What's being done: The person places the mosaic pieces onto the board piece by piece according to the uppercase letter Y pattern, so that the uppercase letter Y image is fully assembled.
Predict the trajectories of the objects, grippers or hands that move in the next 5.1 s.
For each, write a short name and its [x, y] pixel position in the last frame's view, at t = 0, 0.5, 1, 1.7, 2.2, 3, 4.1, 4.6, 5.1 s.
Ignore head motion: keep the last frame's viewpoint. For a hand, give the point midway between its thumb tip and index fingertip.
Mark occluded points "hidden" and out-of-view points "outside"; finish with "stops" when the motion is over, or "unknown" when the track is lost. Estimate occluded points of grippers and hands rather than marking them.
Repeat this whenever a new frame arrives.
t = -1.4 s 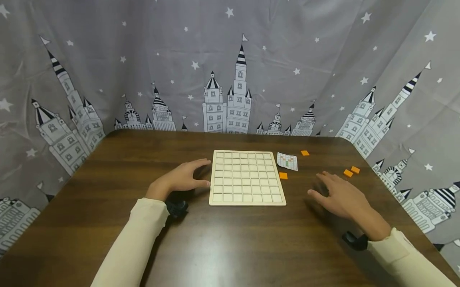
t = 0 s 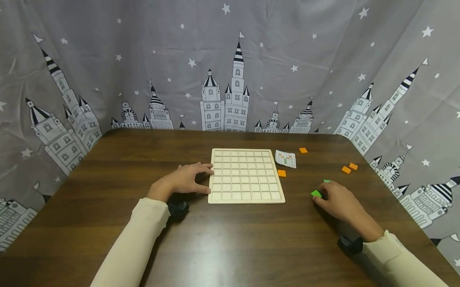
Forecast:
lime green square tile: [316, 195] [317, 194] [317, 171] [247, 179] [244, 186] stops
green square tile: [327, 181] [327, 181] [327, 181] [327, 181] [327, 181] [327, 181] [327, 181] [319, 183] [313, 182]
right hand: [306, 196] [309, 196] [307, 173] [239, 181] [238, 188] [237, 189] [323, 191] [313, 188] [303, 182]

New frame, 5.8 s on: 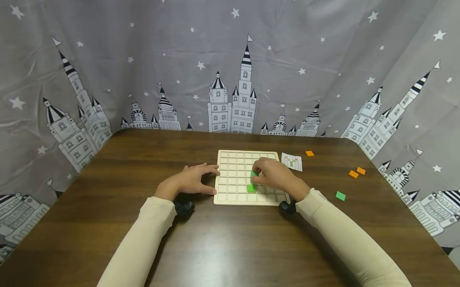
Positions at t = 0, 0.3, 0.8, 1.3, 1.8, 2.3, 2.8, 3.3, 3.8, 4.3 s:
green square tile: [341, 196] [341, 196] [341, 196] [341, 196] [341, 196] [346, 201] [351, 205] [347, 203] [336, 197] [296, 175]
right hand: [245, 176] [240, 181] [240, 182] [240, 182] [240, 178] [302, 191] [334, 206] [336, 203] [325, 198] [287, 176]

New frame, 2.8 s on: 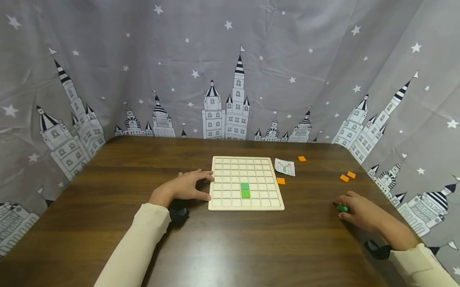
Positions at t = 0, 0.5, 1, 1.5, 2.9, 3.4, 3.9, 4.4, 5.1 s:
green square tile: [342, 208] [339, 206] [328, 201] [289, 180] [244, 178] stops
right hand: [326, 210] [329, 207] [318, 202] [281, 181] [234, 179] [233, 179] [234, 175] [263, 175] [274, 182]

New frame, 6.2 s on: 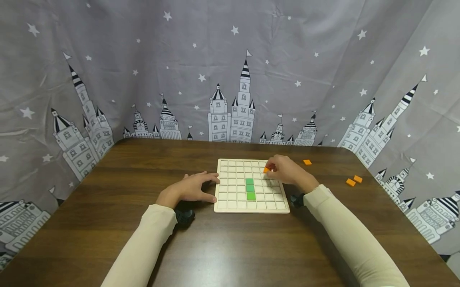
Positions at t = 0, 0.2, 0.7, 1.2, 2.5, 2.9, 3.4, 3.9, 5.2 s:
orange square tile: [267, 170] [250, 165] [232, 167] stops
orange square tile: [308, 162] [308, 162] [308, 162] [308, 162] [308, 162] [308, 162] [307, 162] [311, 166] [259, 165]
right hand: [258, 172] [242, 167] [224, 168] [223, 170] [240, 156] [279, 155] [296, 163] [302, 167] [250, 167]

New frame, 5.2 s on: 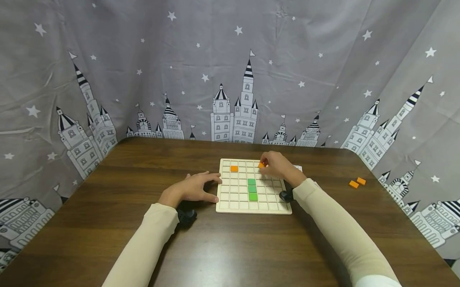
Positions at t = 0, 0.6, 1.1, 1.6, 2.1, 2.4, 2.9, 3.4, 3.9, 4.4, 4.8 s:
orange square tile: [262, 166] [241, 175] stops
orange square tile: [354, 184] [354, 184] [354, 184] [354, 184] [354, 184] [354, 184] [354, 184] hidden hidden hidden [327, 175]
right hand: [253, 167] [233, 176] [233, 176] [234, 176] [233, 176] [232, 176] [261, 163] [317, 169] [339, 183] [339, 186] [319, 176]

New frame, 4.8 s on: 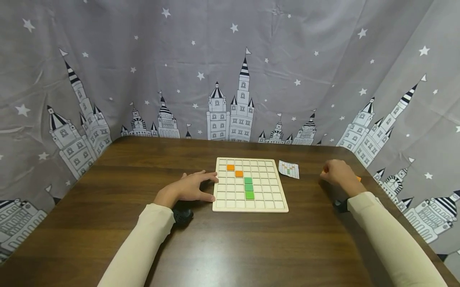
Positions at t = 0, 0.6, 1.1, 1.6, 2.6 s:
orange square tile: [323, 173] [273, 162] [256, 169] [255, 173] [255, 175]
right hand: [315, 174] [263, 162] [244, 171] [245, 174] [244, 175]

